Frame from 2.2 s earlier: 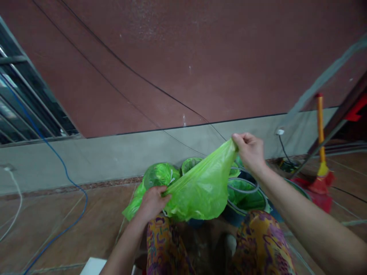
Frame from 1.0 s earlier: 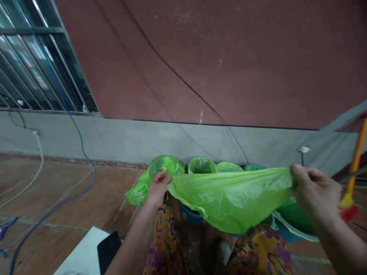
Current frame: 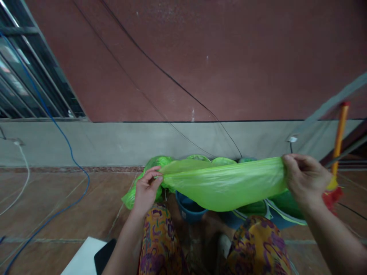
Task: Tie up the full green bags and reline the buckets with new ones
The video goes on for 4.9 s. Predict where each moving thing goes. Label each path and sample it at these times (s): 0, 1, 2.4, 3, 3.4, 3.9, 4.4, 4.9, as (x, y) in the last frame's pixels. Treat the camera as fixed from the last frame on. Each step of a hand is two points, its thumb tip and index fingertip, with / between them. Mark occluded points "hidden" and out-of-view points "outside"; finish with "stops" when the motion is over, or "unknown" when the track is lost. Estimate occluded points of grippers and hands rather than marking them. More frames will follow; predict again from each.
green plastic bin liner: (222, 183) (232, 171) (230, 168) (182, 205) (177, 229) (174, 235) (175, 233) (183, 221)
left hand: (162, 177)/(163, 178) (223, 179)/(233, 173) (172, 170)/(172, 167) (128, 195)/(134, 195) (148, 234)/(151, 234) (143, 244)/(139, 240) (137, 238)/(135, 231) (134, 221)/(124, 207)
right hand: (284, 159)/(285, 158) (256, 174)/(253, 177) (299, 167)/(306, 166) outside outside (195, 191)/(197, 188) (202, 204)/(200, 203) (218, 187)/(219, 180)

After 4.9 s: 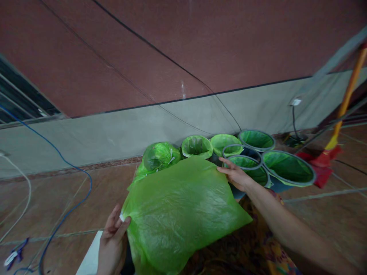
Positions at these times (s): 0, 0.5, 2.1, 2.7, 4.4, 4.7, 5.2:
green plastic bin liner: (183, 208) (184, 168) (165, 218) (183, 183) (191, 173) (193, 173) (196, 177)
left hand: (131, 218)/(120, 205) (118, 198)/(118, 187) (121, 212)/(122, 216) (168, 165)/(165, 164) (199, 174)/(197, 177) (198, 177)/(197, 181) (188, 180)/(189, 182)
right hand: (217, 168)/(217, 160) (233, 156)/(230, 149) (212, 179)/(204, 189) unknown

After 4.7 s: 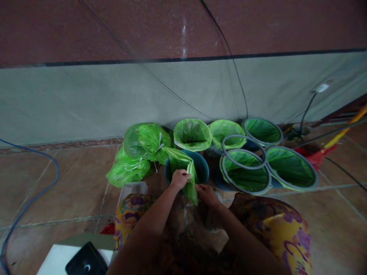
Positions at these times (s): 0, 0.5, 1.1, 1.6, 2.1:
green plastic bin liner: (185, 170) (187, 174) (187, 167) (187, 173) (185, 182)
left hand: (190, 175)/(189, 180) (177, 178)/(178, 179) (168, 171)/(164, 162) (162, 161)/(162, 160) (164, 169)/(165, 167)
right hand: (195, 185)/(194, 191) (198, 171)/(196, 178) (207, 167)/(215, 158) (206, 161)/(208, 162) (202, 166)/(203, 168)

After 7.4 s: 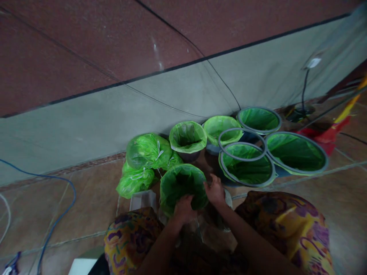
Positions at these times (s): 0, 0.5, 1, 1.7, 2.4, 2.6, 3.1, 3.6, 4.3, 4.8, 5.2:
right hand: (204, 182)/(210, 175) (202, 180)/(203, 176) (195, 162)/(193, 166) (198, 175)/(198, 174) (192, 160)/(192, 160) (187, 164)/(186, 162) (185, 166)/(185, 160) (185, 167)/(185, 167) (191, 161)/(190, 159) (191, 165)/(192, 165) (185, 163)/(185, 161)

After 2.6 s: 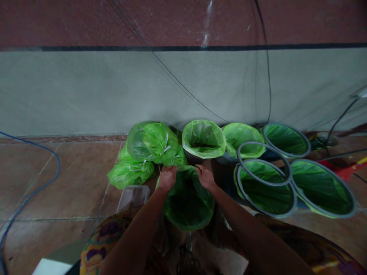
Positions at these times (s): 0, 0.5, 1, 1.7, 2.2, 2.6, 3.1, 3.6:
green plastic bin liner: (188, 198) (189, 198) (188, 198) (192, 194) (190, 196) (191, 196) (192, 190) (193, 193)
left hand: (175, 172)/(178, 172) (176, 174)/(178, 172) (170, 173)/(167, 168) (182, 165)/(183, 161) (179, 171)/(179, 170) (187, 168)/(186, 167) (177, 171)/(175, 158) (182, 167)/(182, 165)
right hand: (198, 168)/(196, 166) (196, 171)/(196, 163) (195, 171)/(194, 170) (204, 168)/(203, 164) (202, 172)/(201, 171) (196, 167)/(195, 164) (209, 174)/(208, 174) (209, 169)/(208, 166)

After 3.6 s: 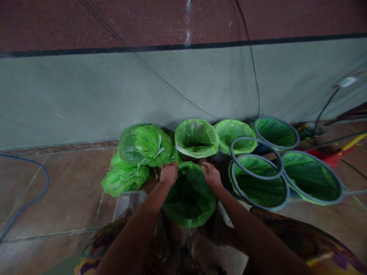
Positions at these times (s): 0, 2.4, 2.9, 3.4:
gray bucket rim ring: (257, 158) (272, 151) (226, 173) (189, 191)
left hand: (176, 170)/(177, 168) (154, 182)/(156, 182) (160, 183)/(162, 184) unknown
right hand: (204, 169)/(202, 166) (265, 177)/(267, 177) unknown

